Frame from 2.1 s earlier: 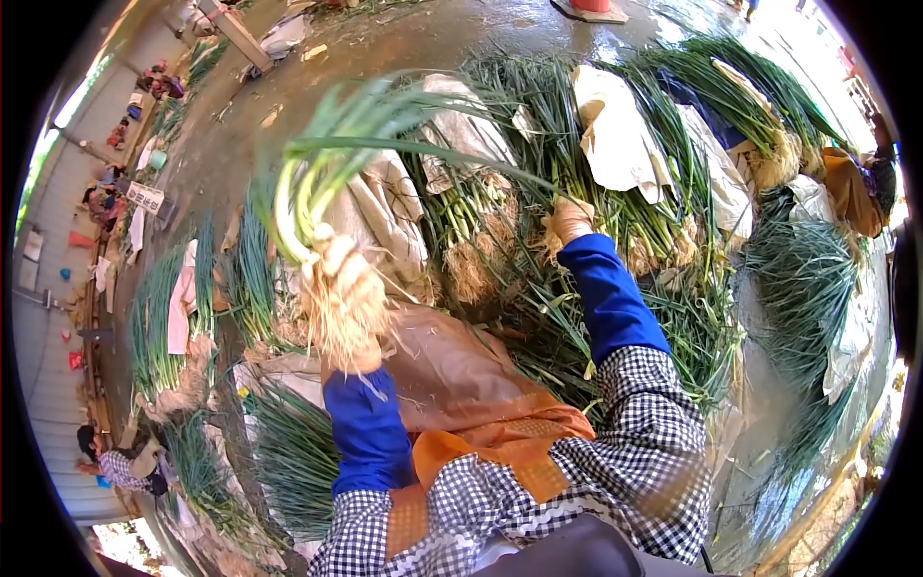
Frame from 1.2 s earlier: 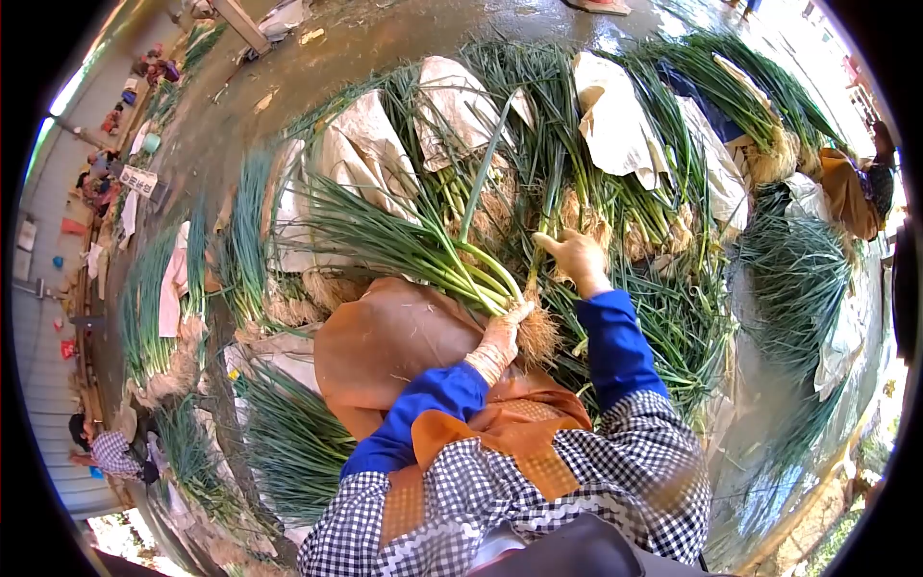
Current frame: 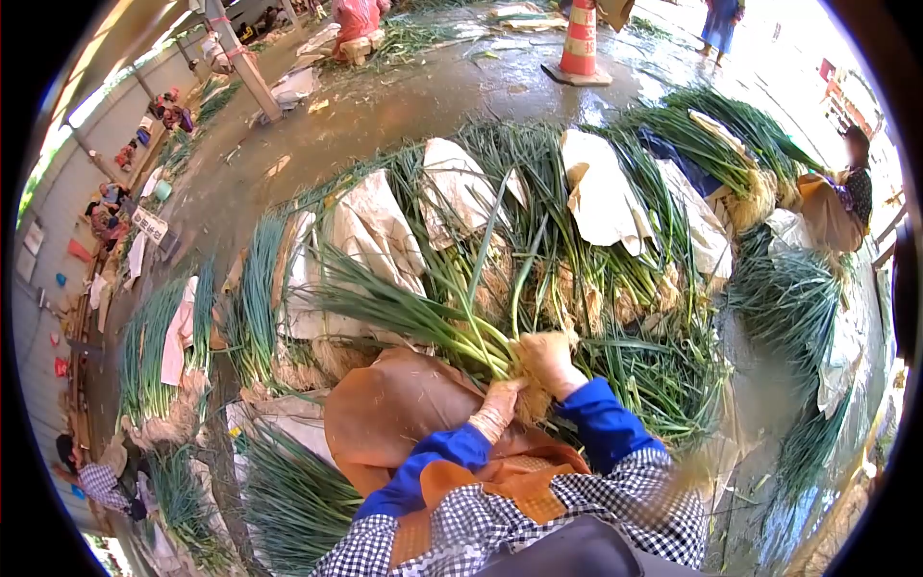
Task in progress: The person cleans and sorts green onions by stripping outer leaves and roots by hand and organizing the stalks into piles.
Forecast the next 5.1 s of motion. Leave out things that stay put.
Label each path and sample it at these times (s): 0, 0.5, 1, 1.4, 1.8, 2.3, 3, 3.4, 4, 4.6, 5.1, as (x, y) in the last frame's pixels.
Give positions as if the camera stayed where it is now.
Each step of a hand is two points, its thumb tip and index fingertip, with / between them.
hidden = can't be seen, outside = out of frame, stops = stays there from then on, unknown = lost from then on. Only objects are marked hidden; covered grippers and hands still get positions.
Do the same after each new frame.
bunch of green onions: (440, 329) (442, 332) (440, 328) (437, 321) (422, 331) (445, 333) (446, 336) (431, 321) (440, 347) (440, 341) (381, 328)
left hand: (524, 375)/(527, 366) (511, 370)/(514, 362) (509, 365)/(511, 362) (489, 360)/(499, 351) (482, 361)/(484, 347) (518, 378)/(528, 373) (514, 375)/(523, 368) (483, 372)/(502, 367) (513, 386)/(521, 379) (503, 377)/(509, 366) (423, 357)/(441, 342)
right hand: (518, 352)/(531, 354) (548, 364)/(560, 365) (531, 431)/(541, 431) (543, 339)/(546, 346) (559, 306)/(571, 307) (532, 325)/(522, 337) (604, 409)/(613, 407) (543, 325)/(556, 332) (529, 322)/(530, 335) (579, 369)/(581, 363) (574, 373)/(585, 372)

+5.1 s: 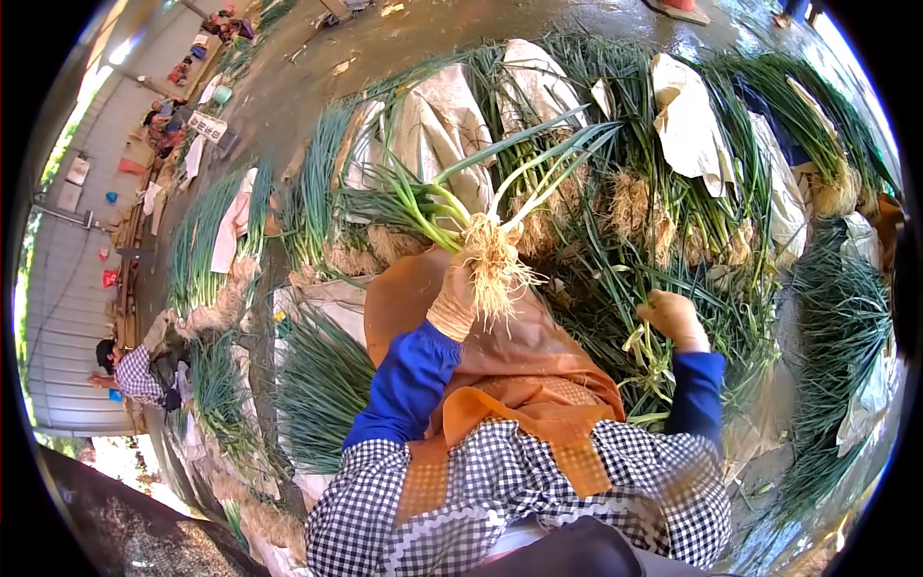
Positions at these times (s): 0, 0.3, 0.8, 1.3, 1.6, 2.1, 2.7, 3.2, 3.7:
bunch of green onions: (440, 209) (455, 215) (418, 218) (409, 287) (339, 276) (179, 391) (364, 418) hidden hidden
left hand: (482, 246)/(503, 234) (496, 251)/(511, 240) (435, 248)/(454, 235) (439, 336)/(457, 314) (352, 319)/(360, 292) (210, 392)/(208, 369) (412, 412)/(418, 407) (410, 408)/(413, 410) (495, 320)/(500, 324)
right hand: (635, 298)/(645, 302) (533, 284)/(539, 294) (527, 317)/(531, 312) (481, 358)/(479, 356) (495, 382)/(488, 377) (549, 305)/(548, 304) (550, 277)/(541, 287) (675, 371)/(685, 366) (635, 322)/(641, 318)

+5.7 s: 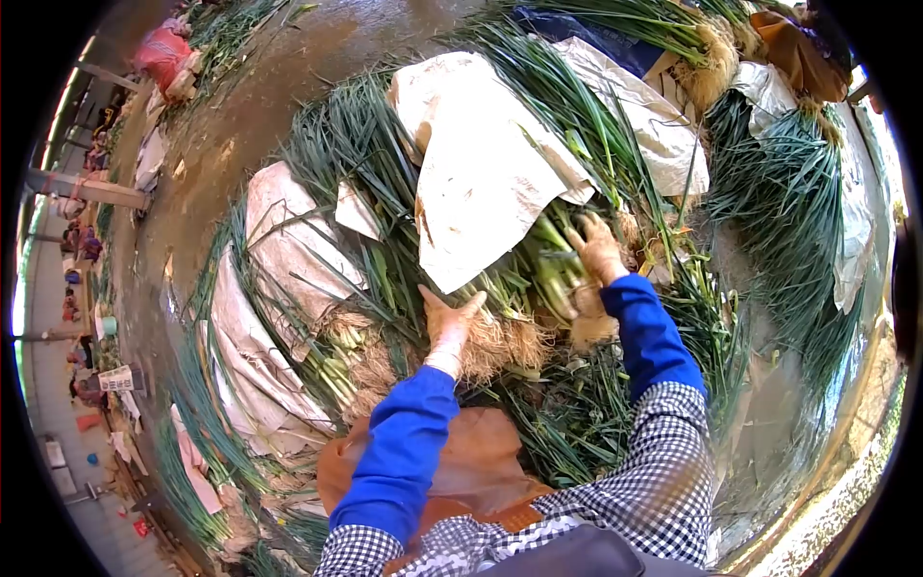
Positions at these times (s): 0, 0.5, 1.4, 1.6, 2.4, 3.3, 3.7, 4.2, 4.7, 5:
large bundle of green onions: (498, 260) (494, 258) (469, 238) (434, 273) (288, 321) (311, 305) stops
white sack: (483, 166) (483, 166) (460, 150) (434, 163) (229, 229) (199, 320) stops
bunch of green onions: hidden hidden hidden hidden hidden (279, 473) (314, 497) (258, 500) (300, 494) (321, 476)
left hand: (486, 293)/(416, 282) (472, 297)/(425, 284) (455, 299)/(431, 278) (434, 360)/(433, 327) (290, 434)/(299, 418) (341, 526)/(352, 501) (363, 521)/(367, 526) (312, 528)/(312, 514) (359, 509)/(368, 497) (413, 498)/(416, 497)
right hand: (562, 250)/(575, 220) (561, 227)/(578, 216) (558, 276)/(535, 254) (497, 297)/(471, 272) (350, 355)/(338, 338) (318, 504)/(330, 489) (483, 511)/(494, 502) (374, 460)/(385, 444) (356, 458)/(358, 461) (372, 480)/(383, 469)

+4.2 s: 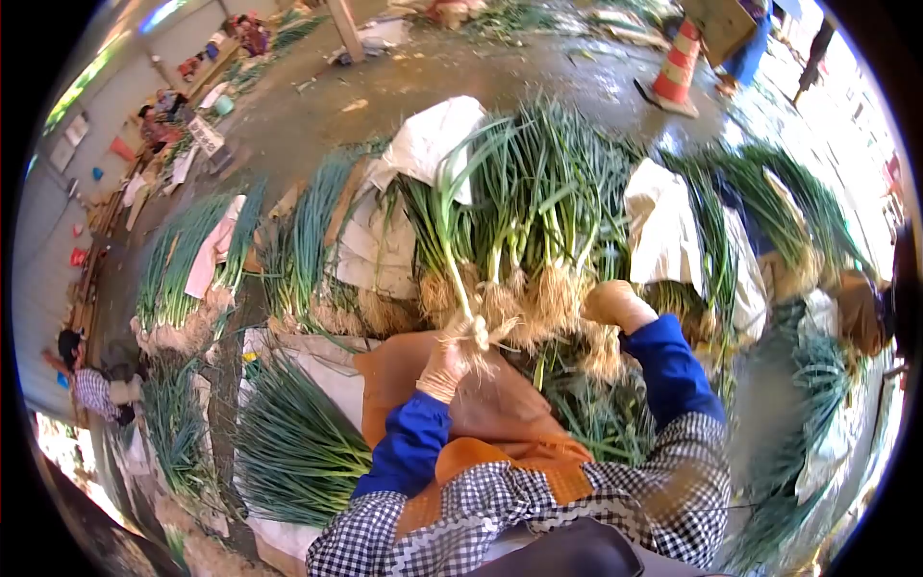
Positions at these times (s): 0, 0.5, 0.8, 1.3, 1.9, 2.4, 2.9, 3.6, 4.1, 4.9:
bunch of green onions: (451, 260) (490, 288) (501, 297) (490, 302) (485, 307) (488, 313) (505, 318) (500, 310) (498, 310) (486, 301)
left hand: (478, 317)/(486, 308) (543, 326)/(550, 325) (561, 357)/(563, 358) (546, 359)/(534, 354) (526, 349)/(524, 347) (527, 354)/(526, 359) (531, 353)/(540, 365) (530, 361)/(533, 353) (517, 348)/(526, 354) (503, 340)/(511, 339)
right hand: (574, 304)/(585, 302) (572, 291)/(569, 295) (558, 319)/(565, 319) (621, 386)/(633, 388) (533, 317)/(535, 322) (564, 307)/(558, 314) (554, 310)/(549, 298) (536, 332)/(534, 334) (542, 306)/(526, 310) (576, 310)/(589, 315)

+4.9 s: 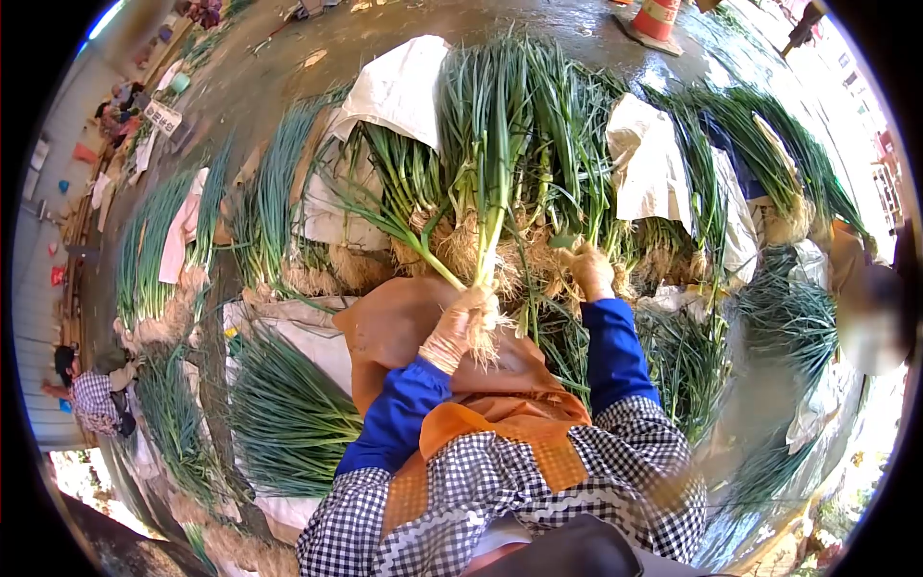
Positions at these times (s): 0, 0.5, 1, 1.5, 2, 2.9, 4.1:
bunch of green onions: (461, 248) (506, 264) (490, 264) (486, 263) (488, 261) (480, 264) (314, 157)
left hand: (483, 291)/(492, 288) (533, 320)/(542, 317) (520, 304)/(524, 301) (523, 310)/(523, 300) (520, 308)/(528, 299) (508, 316)/(513, 297) (198, 204)/(227, 177)
right hand: (561, 252)/(575, 256) (543, 280)/(535, 284) (549, 285)/(549, 292) (530, 220)/(546, 228) (629, 307)/(632, 310) (527, 359)/(523, 356) (588, 207)/(588, 200)

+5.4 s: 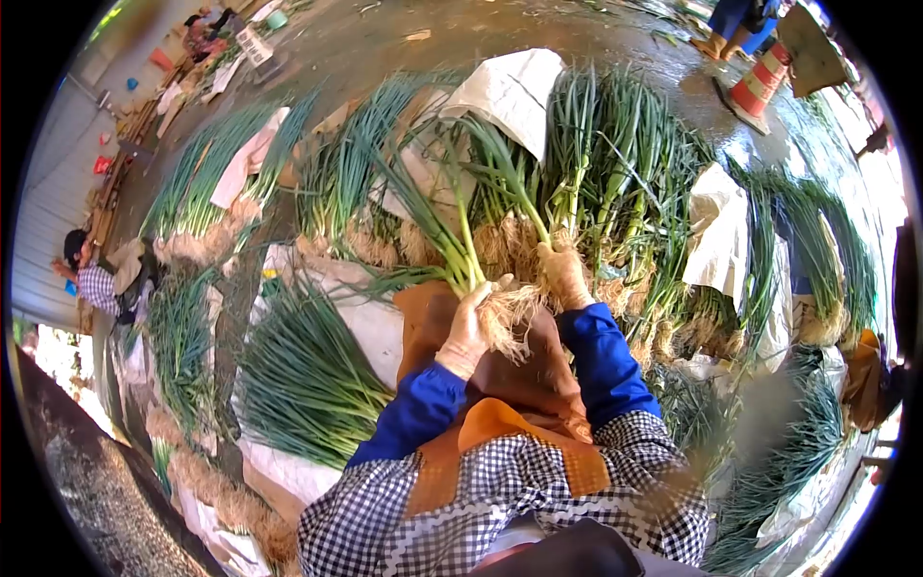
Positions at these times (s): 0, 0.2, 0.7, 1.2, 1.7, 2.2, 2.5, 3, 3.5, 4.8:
bunch of green onions: (450, 248) (464, 240) (483, 247) (490, 260) (476, 264) (471, 257) (466, 259) (430, 227) (466, 237) (455, 228)
left hand: (491, 282)/(501, 280) (496, 286)/(508, 281) (544, 301)/(552, 295) (550, 301)/(558, 299) (521, 316)/(527, 317) (510, 311)/(527, 292) (505, 319)/(520, 297) (455, 280)/(478, 238) (533, 298)/(542, 283) (496, 284)/(513, 263)
right hand: (533, 248)/(534, 253) (533, 230)/(549, 240) (599, 253)/(588, 257) (619, 337)/(620, 348) (540, 294)/(544, 287) (588, 303)/(590, 294) (608, 282)/(608, 299) (604, 356)/(612, 352) (582, 230)/(571, 236) (540, 215)/(559, 227)

